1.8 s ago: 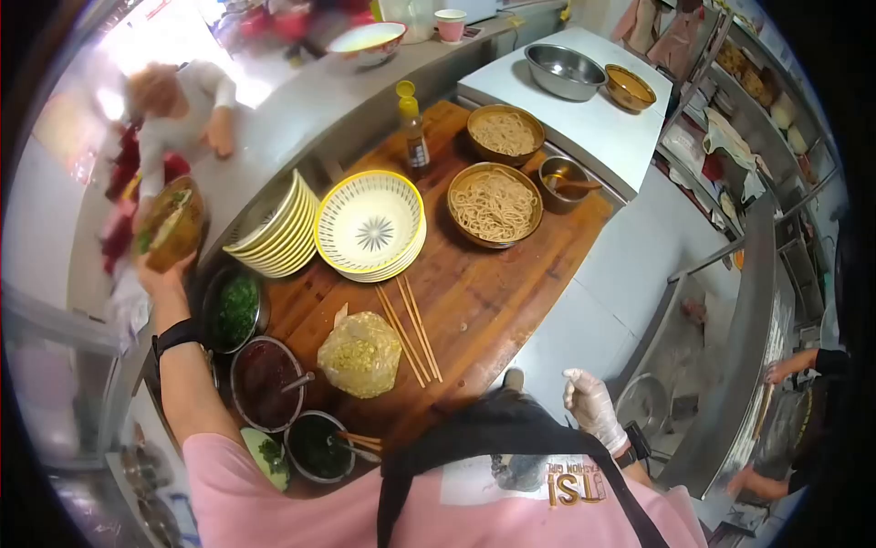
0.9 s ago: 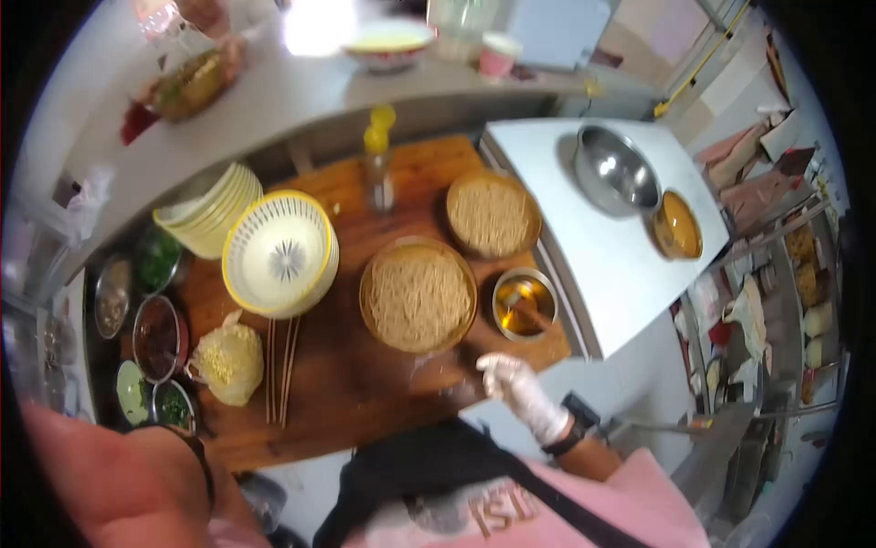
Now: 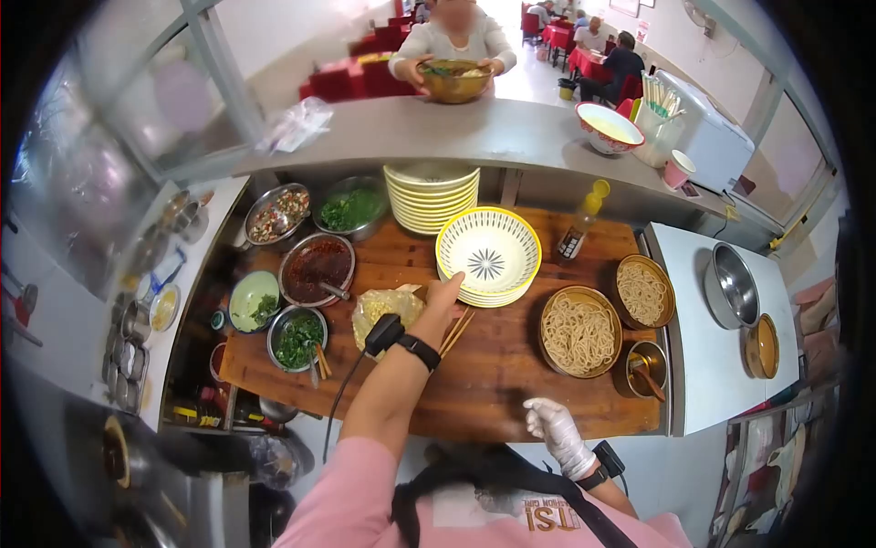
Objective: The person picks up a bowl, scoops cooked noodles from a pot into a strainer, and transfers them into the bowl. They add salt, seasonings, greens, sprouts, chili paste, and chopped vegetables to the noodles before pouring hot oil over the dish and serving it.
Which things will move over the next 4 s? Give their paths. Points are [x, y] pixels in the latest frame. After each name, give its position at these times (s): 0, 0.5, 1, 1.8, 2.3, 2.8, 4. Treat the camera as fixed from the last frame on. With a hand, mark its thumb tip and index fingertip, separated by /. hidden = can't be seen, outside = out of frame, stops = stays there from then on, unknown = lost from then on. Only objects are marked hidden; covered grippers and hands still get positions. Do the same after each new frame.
yellow-rimmed patterned bowl: [489, 252] [492, 255] [438, 304] outside outside hidden hidden
left hand: [462, 274]/[452, 283] [472, 255]/[479, 249] [415, 359]/[410, 334] outside outside outside unknown
right hand: [538, 405]/[527, 406] [530, 365]/[523, 368] [457, 385]/[450, 375] outside outside unknown

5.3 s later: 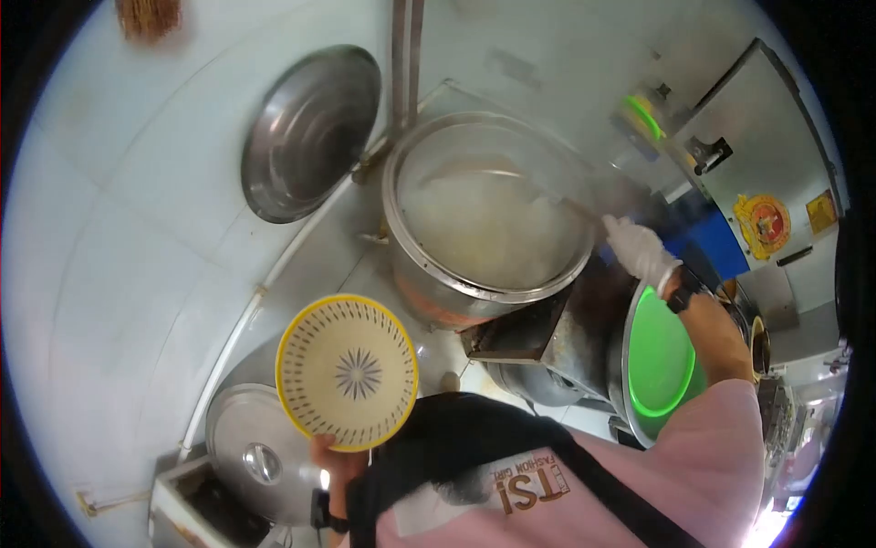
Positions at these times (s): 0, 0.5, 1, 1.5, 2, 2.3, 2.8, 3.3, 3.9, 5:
yellow-rimmed patterned bowl: [348, 373] [326, 303] [309, 324] [312, 317] [319, 319] [311, 327] [312, 314] [321, 321] [311, 322] [353, 309]
wire strainer with wooden handle: [493, 212] [495, 208] [502, 217] [476, 204] [492, 222] [467, 234] [457, 205] [462, 224] [456, 197] [512, 202]
left hand: [330, 438]/[331, 396] [286, 363]/[299, 323] [280, 383]/[286, 345] [278, 375]/[291, 336] [280, 375]/[297, 337] [280, 383]/[293, 349] [280, 373]/[291, 334] [285, 379]/[300, 343] [280, 379]/[290, 340] [306, 365]/[324, 326]
right hand: [620, 237]/[615, 228] [605, 213]/[594, 192] [620, 207]/[609, 187] [621, 279]/[624, 258] [609, 258]/[611, 248] [574, 293]/[575, 290] [551, 286]/[556, 284] [596, 300]/[600, 291] [541, 287]/[547, 288] [544, 309]/[548, 313]

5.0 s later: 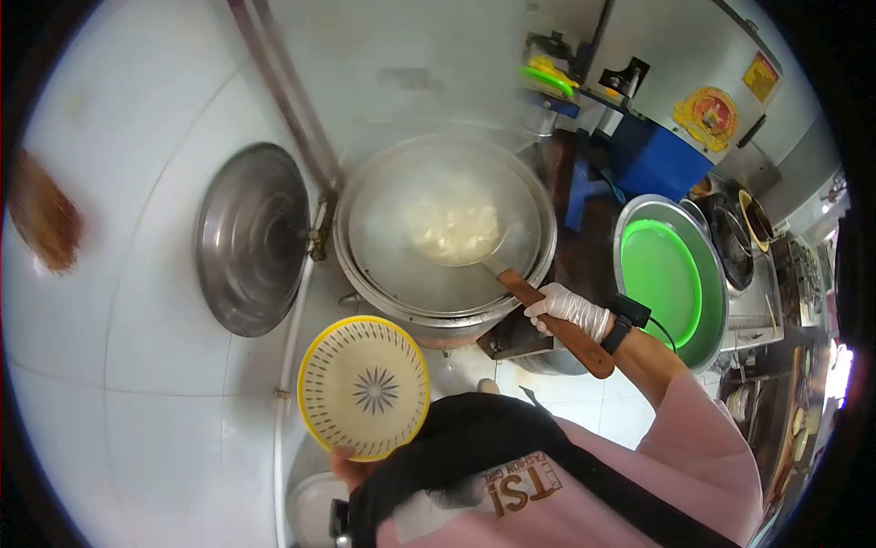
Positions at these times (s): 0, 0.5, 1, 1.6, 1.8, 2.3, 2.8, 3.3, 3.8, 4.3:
yellow-rimmed patterned bowl: [364, 388] [364, 402] [366, 401] [406, 437] [402, 447] [376, 477] [389, 476] [383, 447] [367, 392] [352, 330]
wire strainer with wooden handle: [458, 226] [453, 218] [452, 235] [473, 224] [473, 242] [458, 258] [438, 266] [446, 269] [448, 221] [440, 229]
left hand: [347, 450]/[348, 411] [352, 463]/[348, 429] [355, 464]/[349, 433] [401, 502]/[391, 465] [393, 519]/[391, 477] [373, 534]/[364, 498] [383, 533]/[377, 496] [389, 507]/[376, 469] unknown
right hand: [527, 312]/[533, 313] [503, 285]/[510, 293] [541, 306]/[546, 313] [546, 309]/[551, 311] [554, 332]/[559, 334] [550, 375]/[552, 365] [568, 366]/[571, 357] [546, 322]/[556, 323] [496, 294]/[508, 301] [513, 329]/[520, 336]

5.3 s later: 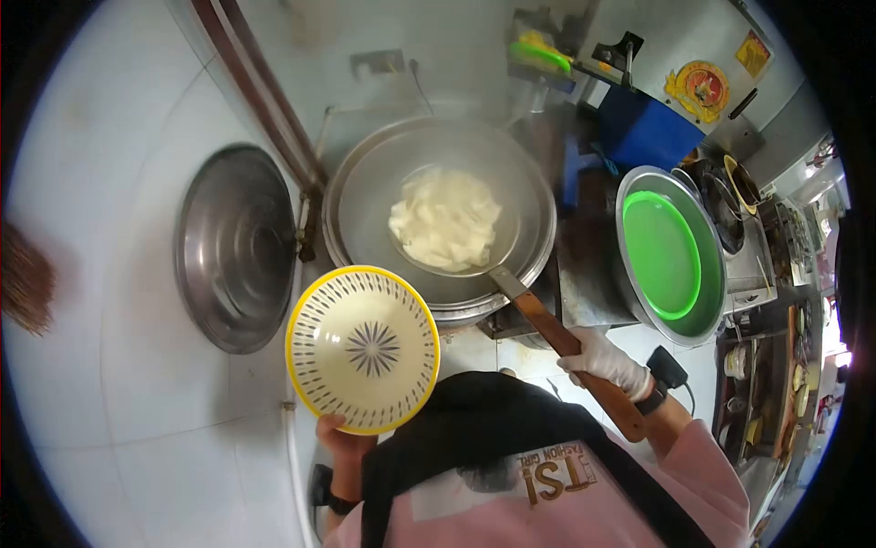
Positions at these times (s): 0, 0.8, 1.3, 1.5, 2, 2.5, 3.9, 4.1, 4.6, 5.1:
yellow-rimmed patterned bowl: [363, 349] [354, 358] [331, 317] [321, 273] [343, 273] [422, 304] hidden [442, 304] [450, 309] [403, 315]
wire strainer with wooden handle: [453, 219] [472, 229] [466, 233] [463, 208] [560, 196] [713, 241] [675, 235] [674, 229] [682, 230] [671, 225]
left hand: [340, 420]/[350, 375] [339, 425]/[339, 382] [313, 380]/[302, 348] [338, 332]/[277, 304] [315, 326]/[309, 298] [382, 355]/[383, 322] unknown
right hand: [561, 367]/[556, 349] [572, 351]/[575, 344] [567, 361]/[566, 351] [576, 358]/[575, 343] [642, 384]/[641, 382] [760, 346]/[764, 345] [744, 323]/[746, 325] [725, 333]/[725, 338] [723, 351]/[722, 357] [714, 349]/[712, 355]

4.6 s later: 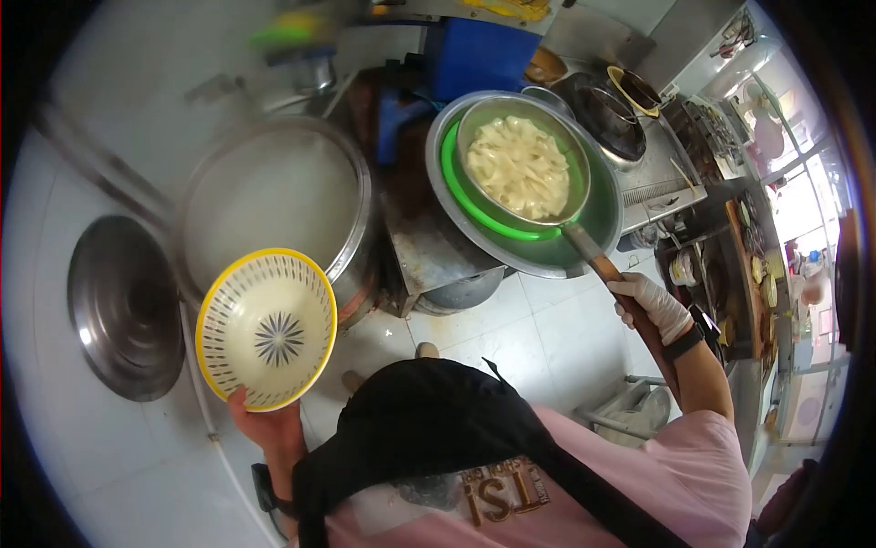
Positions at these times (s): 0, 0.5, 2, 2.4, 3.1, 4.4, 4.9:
yellow-rimmed patterned bowl: [267, 329] [248, 340] [239, 347] [236, 345] [213, 270] [186, 306] [185, 305]
wire strainer with wooden handle: [524, 164] [515, 162] [317, 214] [301, 216] [288, 207] [288, 183] [298, 222]
left hand: [242, 386]/[246, 348] [232, 391]/[231, 358] [233, 386]/[233, 371] [232, 390]/[228, 368] [242, 308]/[192, 301] [182, 344]/[191, 332] [191, 335]/[192, 336]
right hand: [612, 285]/[615, 290] [598, 285]/[600, 291] [379, 236]/[391, 235] [392, 289]/[400, 283] [414, 289]/[418, 279] [382, 286]/[396, 286] [382, 294]/[394, 298]

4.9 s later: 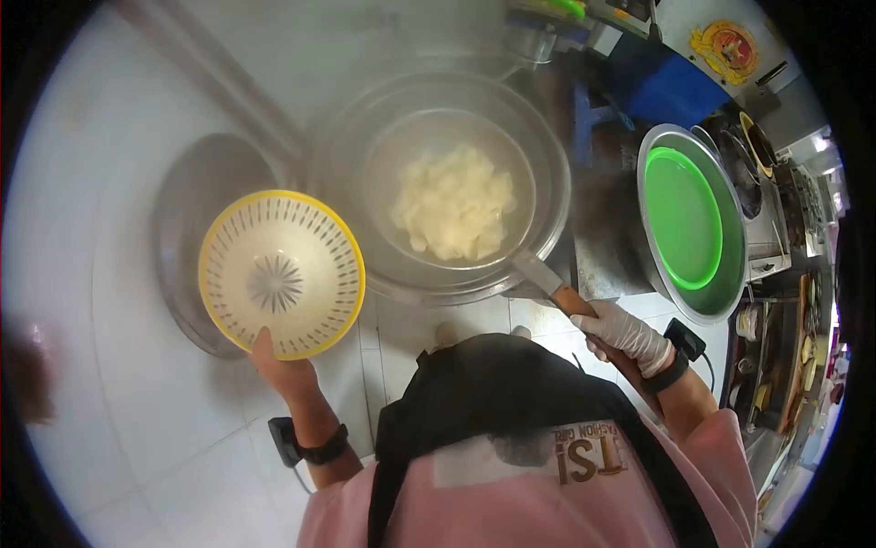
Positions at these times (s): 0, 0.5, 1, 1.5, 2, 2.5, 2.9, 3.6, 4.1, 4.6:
yellow-rimmed patterned bowl: [282, 275] [283, 265] [423, 192] [515, 195] [714, 334] [786, 320] [810, 304] [810, 262] [808, 250] [808, 247]
wire strainer with wooden handle: [450, 192] [464, 196] [451, 67] [682, 89] [698, 216] [730, 217] stops
left hand: [287, 324]/[284, 321] [283, 324]/[236, 301] [382, 208]/[394, 187] [458, 238]/[463, 193] [713, 368]/[707, 325] [795, 307]/[784, 295] [814, 292]/[809, 291] [811, 260]/[806, 255] [811, 254]/[805, 248] [812, 253]/[805, 246]
right hand: [574, 321]/[579, 326] [583, 328]/[587, 333] [641, 293]/[654, 272] [701, 363]/[711, 348] [756, 330]/[758, 322] [760, 390]/[759, 386] [749, 412]/[748, 415] [819, 259]/[817, 257] [817, 227]/[814, 225] [816, 228]/[813, 226]

